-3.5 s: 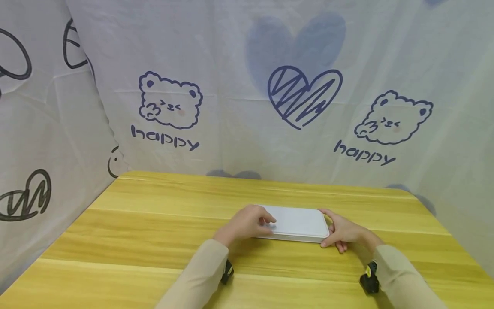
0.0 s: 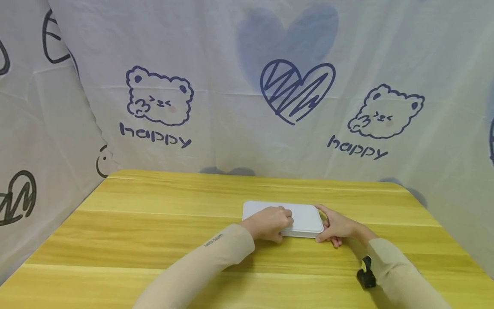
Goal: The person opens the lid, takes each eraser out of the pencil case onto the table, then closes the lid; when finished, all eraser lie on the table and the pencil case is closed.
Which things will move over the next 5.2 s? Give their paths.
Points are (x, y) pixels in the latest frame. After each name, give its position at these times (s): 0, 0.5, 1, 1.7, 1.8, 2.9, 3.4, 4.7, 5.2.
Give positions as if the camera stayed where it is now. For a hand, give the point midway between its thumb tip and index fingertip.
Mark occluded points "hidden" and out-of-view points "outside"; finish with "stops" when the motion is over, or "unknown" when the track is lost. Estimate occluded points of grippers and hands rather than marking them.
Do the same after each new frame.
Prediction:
white pencil case lid: (283, 216) (283, 215) (283, 214) (285, 213) (285, 213) (284, 208) (284, 200) (283, 191) (281, 188)
left hand: (280, 226) (282, 225) (280, 224) (270, 218) (267, 216) (246, 211) (247, 200) (244, 188) (245, 187)

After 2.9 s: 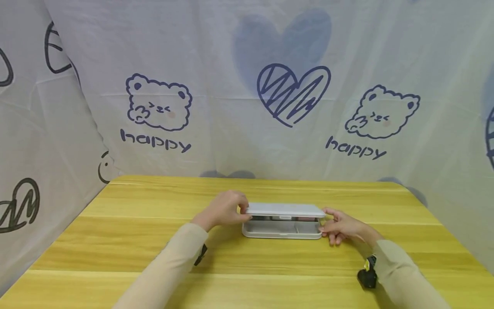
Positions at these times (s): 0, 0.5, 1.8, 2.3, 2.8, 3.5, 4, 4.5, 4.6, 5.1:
white pencil case lid: (283, 209) (283, 201) (282, 193) stops
left hand: (245, 213) (247, 202) (243, 190) (244, 189) (246, 189) (244, 191) (251, 203) (252, 206) (252, 206) (248, 207)

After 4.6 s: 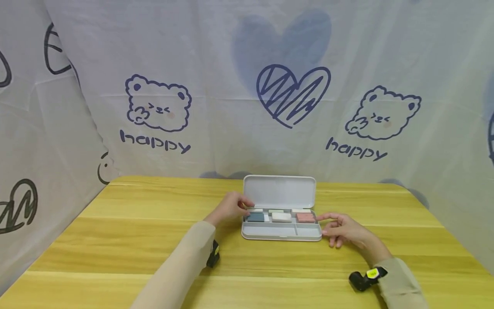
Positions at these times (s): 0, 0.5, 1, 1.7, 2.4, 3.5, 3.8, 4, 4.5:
small white eraser: (256, 210) (255, 210) (255, 210) (255, 204) (249, 199) (229, 204) (231, 208) stops
left hand: (251, 208) (248, 208) (248, 207) (249, 199) (243, 193) (224, 199) (225, 202) stops

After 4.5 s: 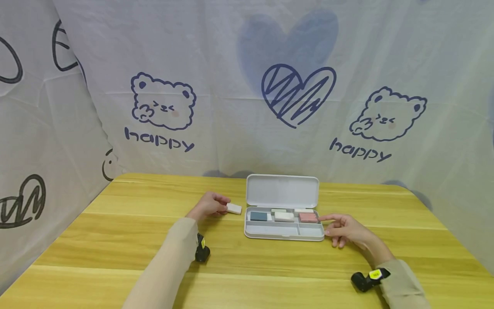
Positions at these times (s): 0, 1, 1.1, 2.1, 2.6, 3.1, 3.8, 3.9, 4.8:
blue eraser: (259, 216) (259, 216) (259, 216) (259, 216) (259, 216) (259, 216) (259, 216) (259, 216) (247, 208)
left hand: (228, 202) (228, 196) (231, 196) (253, 208) (252, 212) (251, 214) (252, 213) (252, 213) (240, 207)

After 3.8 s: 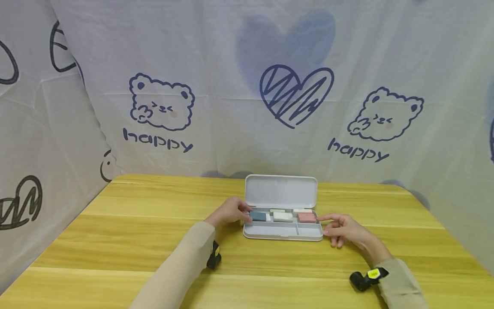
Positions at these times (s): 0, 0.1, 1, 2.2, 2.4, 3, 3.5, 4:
blue eraser: (258, 216) (258, 216) (246, 209) (213, 202) (213, 204) (213, 209) stops
left hand: (250, 214) (250, 213) (239, 207) (208, 199) (207, 201) (208, 205) (207, 205) (209, 202)

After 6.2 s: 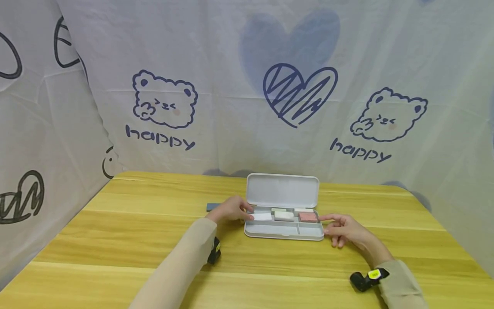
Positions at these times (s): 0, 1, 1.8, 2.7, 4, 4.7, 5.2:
long white eraser: (261, 216) (261, 216) (261, 214) (256, 210) (229, 204) (207, 196) (193, 199)
left hand: (252, 212) (252, 214) (252, 212) (250, 200) (222, 195) (200, 190) (185, 193)

